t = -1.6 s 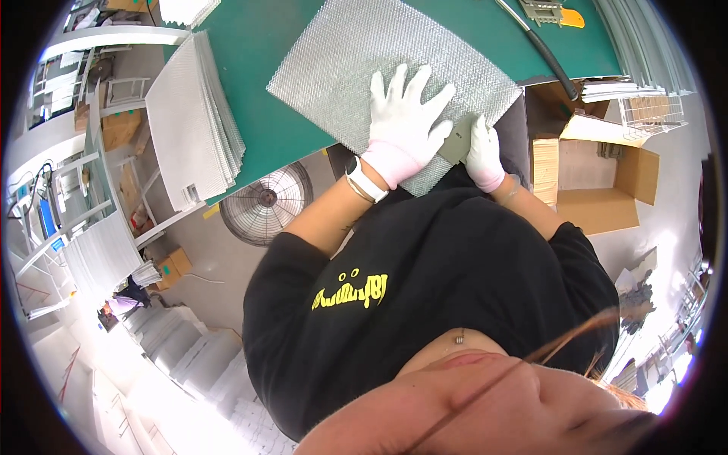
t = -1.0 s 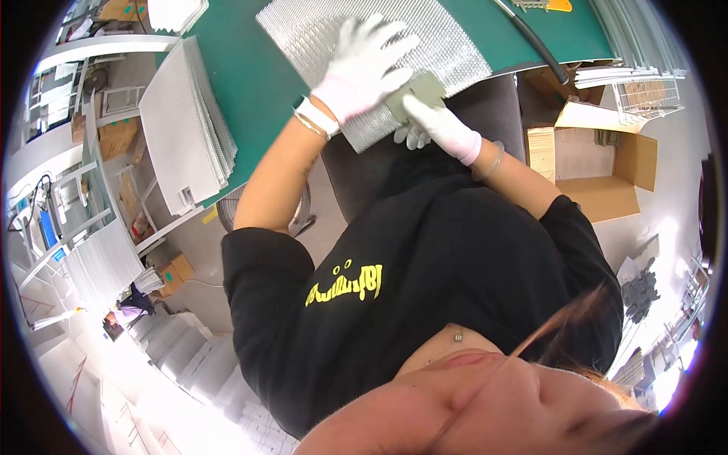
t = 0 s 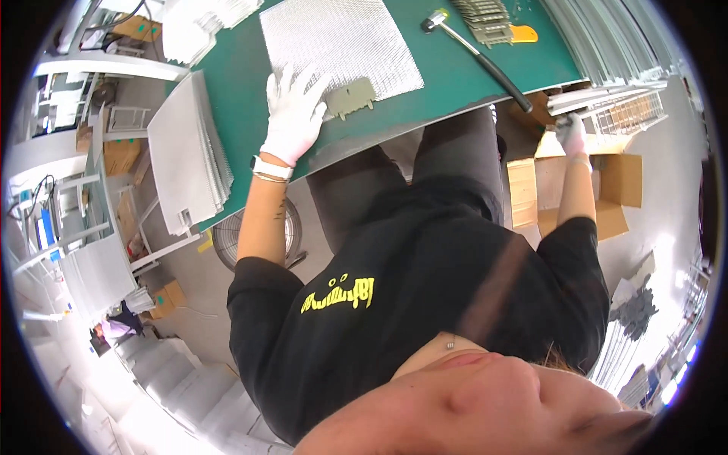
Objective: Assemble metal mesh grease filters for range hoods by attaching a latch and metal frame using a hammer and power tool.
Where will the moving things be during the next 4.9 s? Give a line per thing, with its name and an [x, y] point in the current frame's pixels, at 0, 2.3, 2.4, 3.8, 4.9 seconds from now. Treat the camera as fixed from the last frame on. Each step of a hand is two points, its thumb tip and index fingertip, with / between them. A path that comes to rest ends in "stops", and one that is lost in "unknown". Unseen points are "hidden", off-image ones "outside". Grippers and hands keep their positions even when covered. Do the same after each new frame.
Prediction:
silver mesh filter panel with latch: [339, 48] [314, 54] [314, 54] [296, 48] [326, 42]
aluminium frame strip: hidden [475, 165] [463, 154] [439, 156] [452, 138]
left hand: [323, 104]/[326, 78] [261, 167]/[291, 160] [269, 164]/[295, 156] [372, 54]/[383, 47] [381, 117]/[380, 92]
right hand: [568, 110]/[566, 116] outside outside [434, 118]/[427, 85] [383, 53]/[387, 56]

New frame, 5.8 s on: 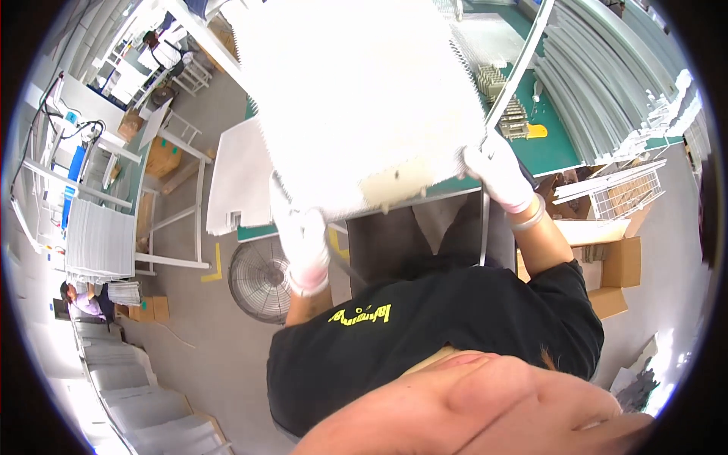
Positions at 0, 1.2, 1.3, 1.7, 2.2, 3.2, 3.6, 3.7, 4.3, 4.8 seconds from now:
silver mesh filter panel with latch: [358, 102] [395, 26] [394, 29] [393, 37] [398, 74] [410, 111] [409, 116] [405, 114] [416, 134] [429, 235]
aluminium frame strip: [485, 216] [408, 153] [405, 153] [408, 156] [407, 155] [408, 151] [414, 161] [411, 156] [396, 117] [412, 152]
left hand: [309, 207]/[291, 179] [312, 96]/[304, 88] [311, 95]/[302, 85] [325, 101]/[320, 93] [332, 93]/[324, 85] [355, 119]/[319, 94] [389, 163]/[346, 151] [367, 144]/[326, 125] [325, 115]/[328, 108] [377, 205]/[392, 180]
right hand: [463, 149]/[455, 142] [475, 63]/[475, 58] [474, 66]/[474, 62] [470, 75]/[472, 69] [470, 55]/[475, 53] [470, 76]/[476, 56] [446, 154]/[469, 126] [466, 129]/[476, 105] [514, 80]/[505, 83] [536, 248]/[540, 230]

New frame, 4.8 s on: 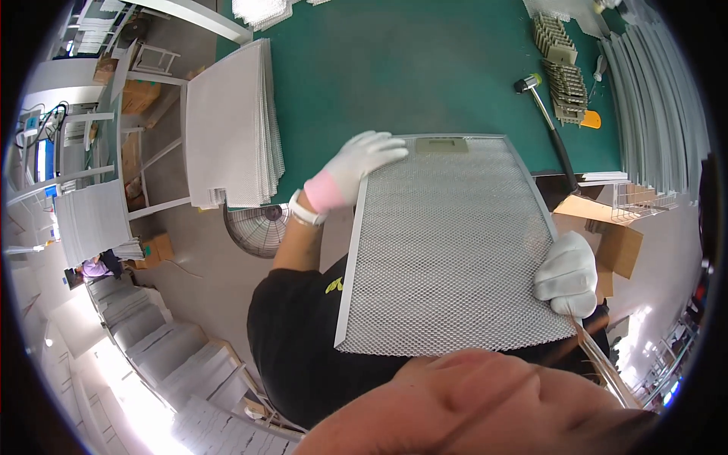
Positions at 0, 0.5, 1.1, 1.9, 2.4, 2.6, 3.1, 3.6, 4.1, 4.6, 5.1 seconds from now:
silver mesh filter panel with latch: [446, 233] [442, 234] [438, 234] [423, 70] [454, 101] [459, 100] [457, 104] [444, 128] [435, 111] [425, 119] [428, 125]
aluminium frame strip: [444, 136] [444, 135] [435, 137] [440, 139] [447, 147] [452, 156] [442, 173] [436, 191] [424, 189] [417, 191] [422, 195]
left hand: [388, 183]/[410, 155] [403, 131]/[415, 127] [455, 127]/[461, 120] [310, 43]/[288, 48] [326, 120]/[327, 93] [318, 98]/[316, 73] [339, 80]/[333, 71] [348, 69]/[296, 29] [325, 40]/[265, 26] [300, 47]/[261, 33] [294, 58]/[270, 38]

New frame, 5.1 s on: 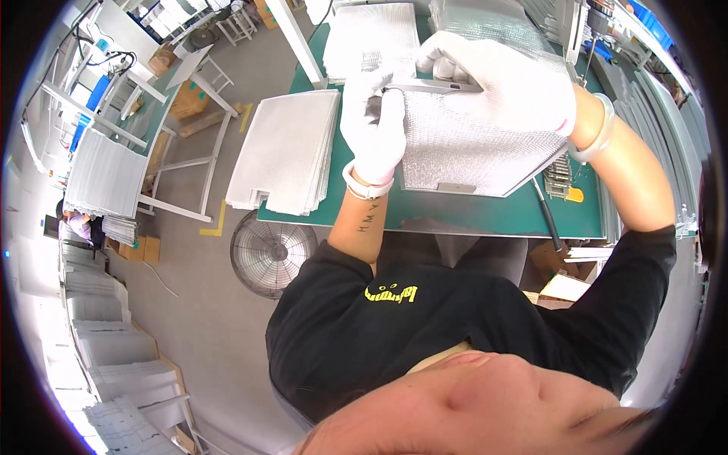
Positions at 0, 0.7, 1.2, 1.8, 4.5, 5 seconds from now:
silver mesh filter panel with latch: [466, 146] [465, 146] [467, 139] [415, 116] [443, 112] [429, 107]
aluminium frame strip: [456, 192] [453, 191] [455, 189] [376, 111] [387, 98] [393, 95]
black-handled hammer: [544, 205] [544, 205] [544, 205] [571, 192] [534, 188] [534, 188]
suspended power screwdriver with grey housing: [589, 23] [589, 23] [589, 23] hidden [548, 76] [514, 72]
left hand: [396, 92]/[390, 74] [395, 94]/[379, 71] [377, 96]/[366, 71] [528, 151]/[549, 143] [546, 131]/[541, 130] [543, 139]/[541, 136]
right hand: [458, 102]/[418, 58] [460, 104]/[416, 77] [562, 131]/[563, 106] [566, 212]/[564, 201] outside outside

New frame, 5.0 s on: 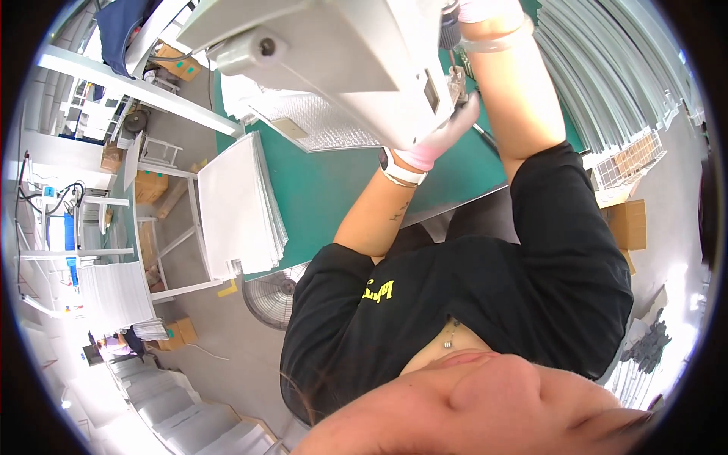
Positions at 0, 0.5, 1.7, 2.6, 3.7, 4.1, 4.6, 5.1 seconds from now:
silver mesh filter panel with latch: [324, 123] hidden [385, 199] [457, 241] [462, 238] [458, 230] [640, 54] hidden
aluminium frame strip: [282, 133] hidden [331, 144] [458, 219] [460, 216] [445, 197] hidden hidden
suspended power screwdriver with grey housing: [364, 57] [358, 87] [393, 56] [394, 127] [420, 93] [406, 40] outside outside
left hand: [468, 90]/[463, 89] [468, 98]/[459, 105] [331, 165]/[301, 155] [435, 224]/[429, 200] [443, 220]/[434, 205] [438, 207]/[423, 198] [263, 244]/[234, 251] [216, 248]/[202, 249]

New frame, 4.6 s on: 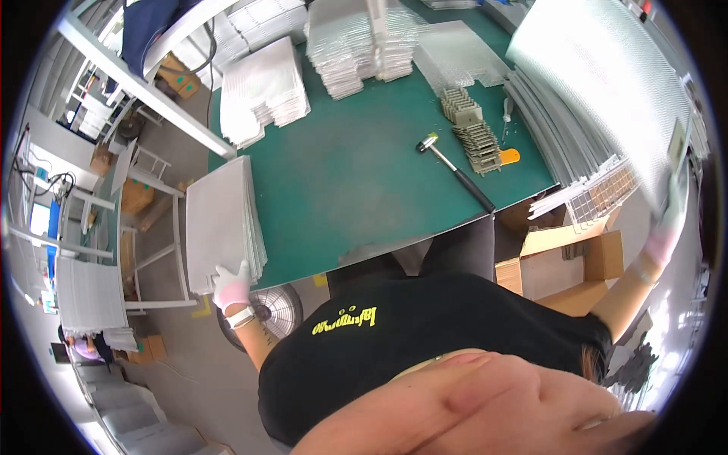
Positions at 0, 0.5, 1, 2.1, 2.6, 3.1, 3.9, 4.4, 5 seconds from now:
fine notched mesh sheet: [218, 224] [213, 221] [337, 198] [358, 191] stops
shiny notched mesh sheet: [259, 85] [259, 85] [259, 85] [259, 85] [266, 77] [250, 82] [351, 187] stops
left hand: [245, 264]/[216, 268] [199, 260]/[185, 262] [378, 248]/[353, 241] [245, 86]/[226, 87] [244, 79]/[228, 85] [213, 111]/[214, 106] [339, 247]/[313, 233] stops
right hand: [676, 172]/[678, 154] [670, 99]/[673, 94] [403, 187]/[397, 166] [391, 181]/[378, 164] [390, 182]/[379, 165] [389, 181]/[379, 164] [407, 196]/[413, 157] [406, 200]/[408, 169] [405, 200]/[405, 174]

